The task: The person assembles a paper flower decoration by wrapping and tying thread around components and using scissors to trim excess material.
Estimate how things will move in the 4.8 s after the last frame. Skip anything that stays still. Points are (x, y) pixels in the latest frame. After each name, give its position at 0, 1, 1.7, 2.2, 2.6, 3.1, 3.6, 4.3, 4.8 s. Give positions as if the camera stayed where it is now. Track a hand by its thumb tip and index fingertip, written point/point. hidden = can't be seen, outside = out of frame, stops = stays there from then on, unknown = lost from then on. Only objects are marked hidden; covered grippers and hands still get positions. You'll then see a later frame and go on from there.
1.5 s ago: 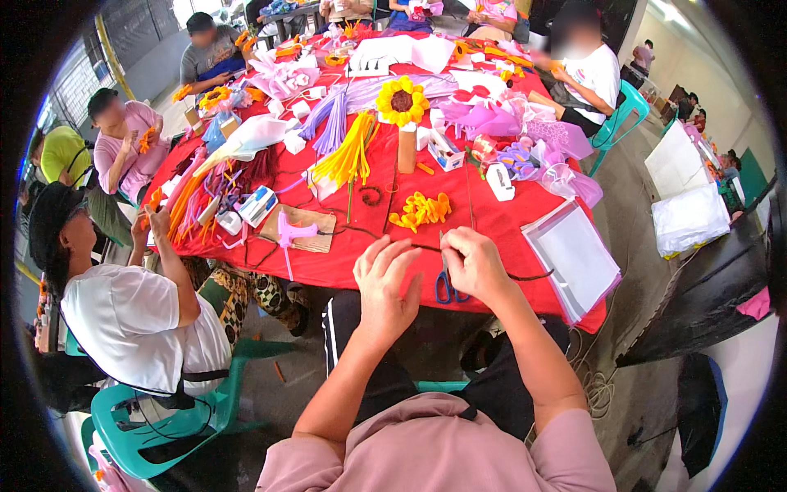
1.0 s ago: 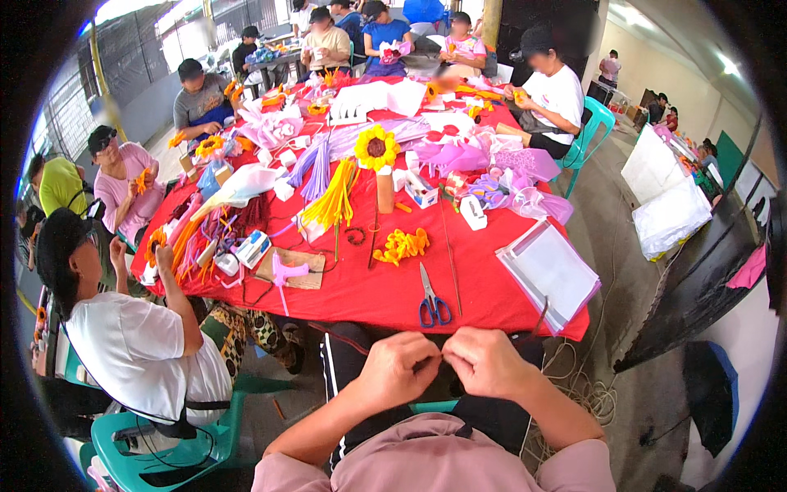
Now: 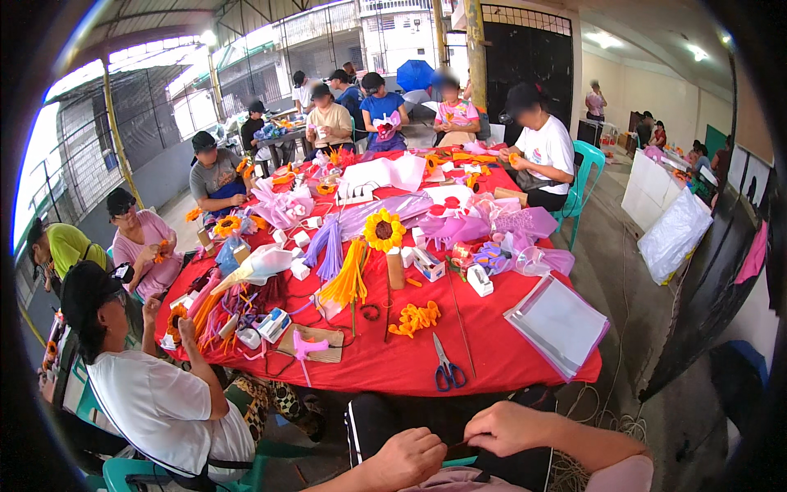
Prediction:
brown pipe cleaner: (455, 444) (482, 395) (448, 418) (471, 413) (485, 419) (505, 416) (538, 417) (579, 415) (625, 365)
left hand: (440, 464)/(440, 458) (421, 432)/(424, 425) (449, 421)/(446, 418) (456, 428)/(452, 423) (467, 434)/(466, 429) (479, 434)/(479, 430) (506, 435)/(508, 429) (515, 435)/(524, 425) (471, 327)/(462, 321)
right hand: (473, 444)/(470, 442) (592, 288)/(595, 291) (496, 386)/(464, 406) (551, 356)/(537, 350) (577, 349)/(568, 344) (619, 325)/(607, 317) (690, 327)/(683, 310) (731, 332)/(730, 317) (715, 313)/(711, 299)

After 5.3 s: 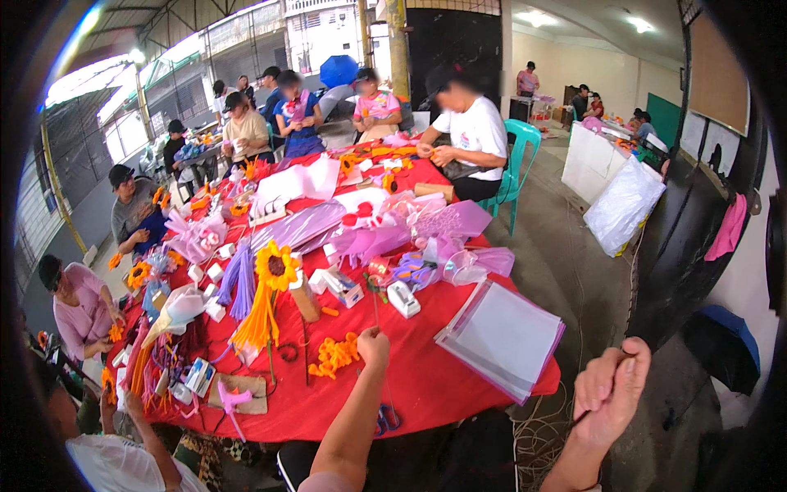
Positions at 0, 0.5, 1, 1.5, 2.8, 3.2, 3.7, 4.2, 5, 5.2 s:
brown pipe cleaner: (575, 423) (458, 450) outside outside (369, 481) (379, 480) (375, 484) (371, 488) (349, 479) (346, 479)
thin green stem wire: (376, 320) (368, 394) outside outside (321, 490) (328, 488) stops
left hand: (380, 333)/(375, 327) (362, 413)/(370, 404) outside/(327, 491) outside/(318, 491) (337, 480)/(329, 473) (344, 478)/(332, 473) (336, 474)/(328, 477) (333, 480)/(330, 474) (343, 478)/(336, 474) (340, 477)/(334, 470)
right hand: (637, 359)/(625, 343) (439, 385)/(428, 387) (356, 454)/(348, 451) outside (337, 482)/(344, 479) (343, 479)/(352, 476) (342, 476)/(354, 481) (345, 479)/(348, 484) (355, 478)/(354, 481) (352, 480)/(350, 478)

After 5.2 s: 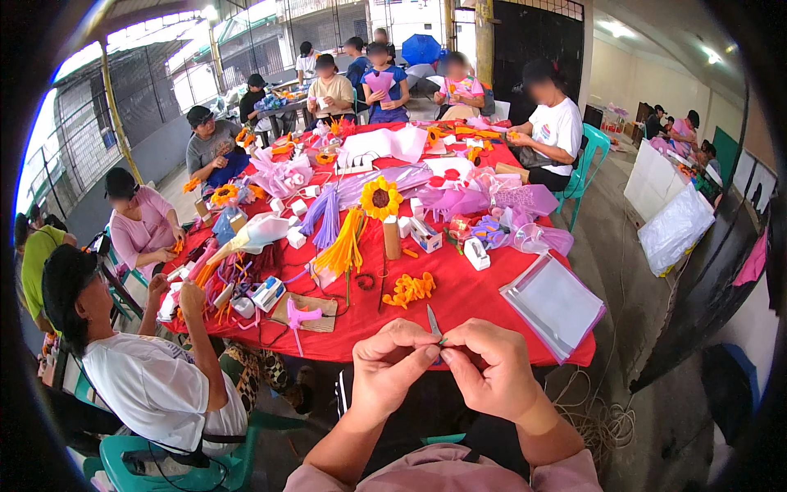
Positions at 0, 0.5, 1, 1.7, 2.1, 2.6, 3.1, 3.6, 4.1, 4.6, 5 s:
brown pipe cleaner: (443, 349) (459, 351) (467, 364) (437, 345) (431, 349) (429, 363) (430, 336) (432, 334) (466, 386) (475, 390) (415, 320)
thin green stem wire: (439, 347) (449, 347) (449, 359) (437, 341) (446, 386) (448, 401) (431, 357) (431, 355) (439, 393) (429, 375) (431, 384)
left hand: (433, 353)/(433, 340) (444, 356)/(445, 346) (448, 366)/(441, 356) (424, 337)/(417, 346) (424, 350)/(424, 343) (419, 365)/(420, 356) (410, 328)/(400, 330) (407, 328)/(405, 330) (417, 360)/(421, 350) (405, 321)/(400, 321) (402, 313)/(399, 319)
right hand: (449, 348)/(450, 344) (440, 359)/(444, 349) (451, 362)/(458, 357) (434, 348)/(444, 353) (430, 361)/(440, 360) (427, 375)/(437, 374) (422, 337)/(431, 336) (423, 334)/(431, 333) (421, 362)/(427, 365) (412, 333)/(421, 333) (418, 325)/(425, 328)

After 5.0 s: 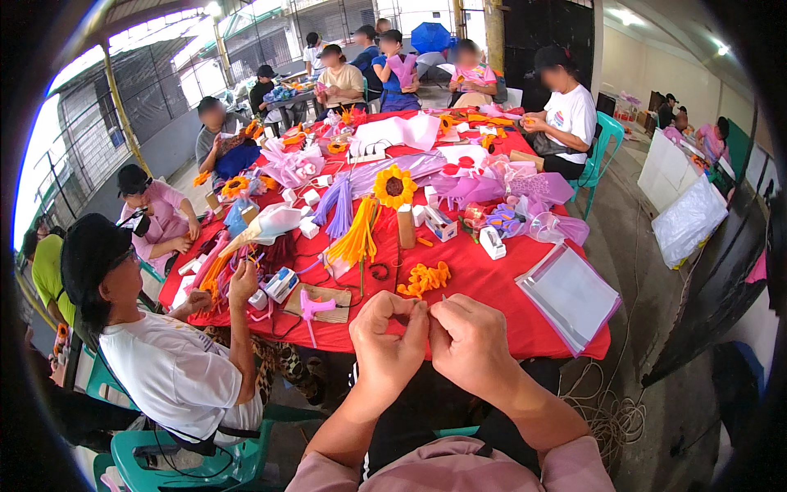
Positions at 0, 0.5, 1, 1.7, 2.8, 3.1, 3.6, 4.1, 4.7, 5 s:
brown pipe cleaner: (430, 314) (492, 383) (501, 376) (438, 322) (449, 318) (436, 314) (431, 341) (423, 333) (427, 311) (429, 311)
left hand: (418, 307)/(414, 312) (425, 352)/(431, 342) (421, 325)/(418, 319) (416, 309)/(412, 311) (416, 304)/(414, 307) (417, 300)/(408, 304) (425, 336)/(427, 326) (418, 331)/(418, 326) (414, 303)/(404, 306) (419, 308)/(412, 310)
right hand: (433, 319)/(441, 322) (435, 365)/(437, 363) (425, 332)/(434, 338) (430, 319)/(438, 323) (429, 322)/(434, 325) (431, 312)/(442, 316) (435, 352)/(439, 354) (426, 340)/(429, 344) (428, 315)/(438, 318) (425, 323)/(434, 322)

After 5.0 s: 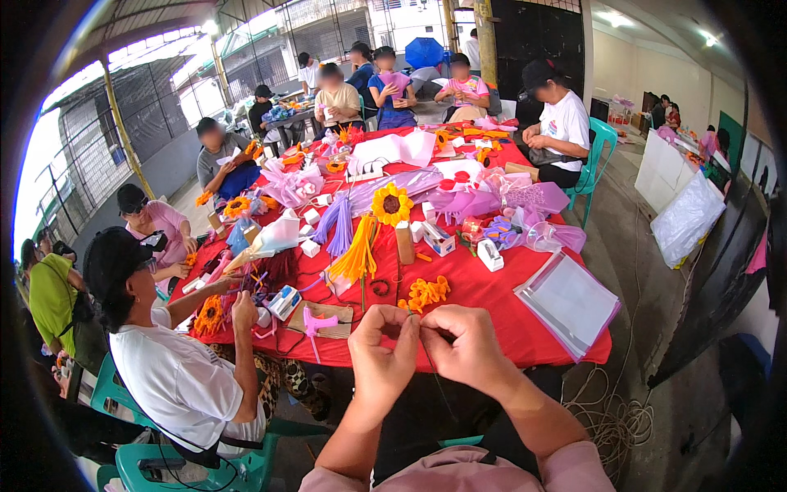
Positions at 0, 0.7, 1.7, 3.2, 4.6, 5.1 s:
brown pipe cleaner: (425, 322) (425, 339) (421, 329) (412, 325) (408, 323) (425, 359)
thin green stem wire: (438, 379) (437, 385) (443, 372) hidden hidden (445, 395)
left hand: (416, 320)/(409, 322) (423, 341)/(416, 338) (417, 329)/(411, 327) (398, 312)/(393, 324) (400, 317)/(393, 322) (421, 363)/(420, 356)
right hand: (422, 333)/(431, 333) (427, 347)/(425, 348) (423, 339)/(429, 337) (414, 329)/(425, 330) (415, 330)/(420, 330) (436, 376)/(434, 373)

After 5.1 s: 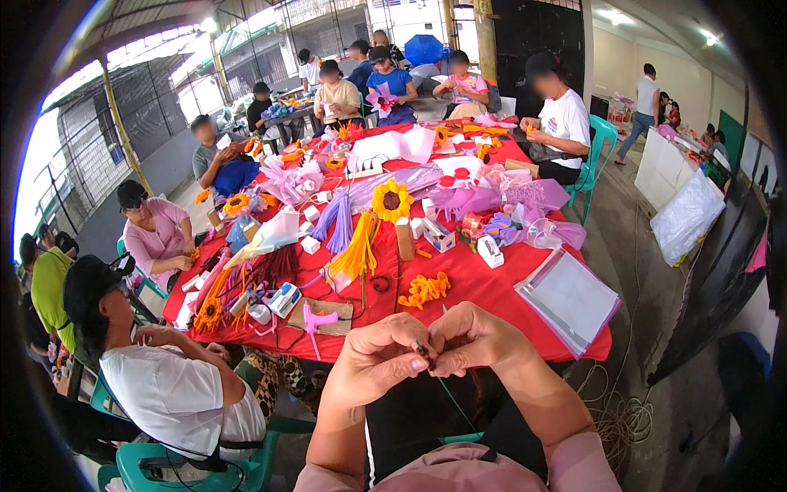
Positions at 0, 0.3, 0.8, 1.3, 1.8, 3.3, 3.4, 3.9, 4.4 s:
brown pipe cleaner: (427, 355) (427, 341) (420, 323) (420, 327) (420, 328) (423, 341) (421, 334) (415, 319) (410, 316)
thin green stem wire: (448, 392) (435, 386) (439, 361) (444, 373) (436, 372) (449, 377) (444, 374) (443, 366) (428, 342)
left hand: (423, 360)/(422, 352) (424, 345)/(420, 340) (415, 319)/(404, 323) (412, 318)/(416, 314) (414, 327)/(408, 321) (420, 342)/(414, 336) (421, 335)/(411, 331) (412, 320)/(405, 320) (413, 319)/(407, 320)
right hand: (438, 372)/(436, 370) (429, 359)/(427, 354) (426, 335)/(430, 330) (428, 343)/(431, 339) (424, 342)/(425, 342) (431, 352)/(431, 351) (429, 347)/(429, 346) (425, 331)/(428, 326) (422, 335)/(427, 330)

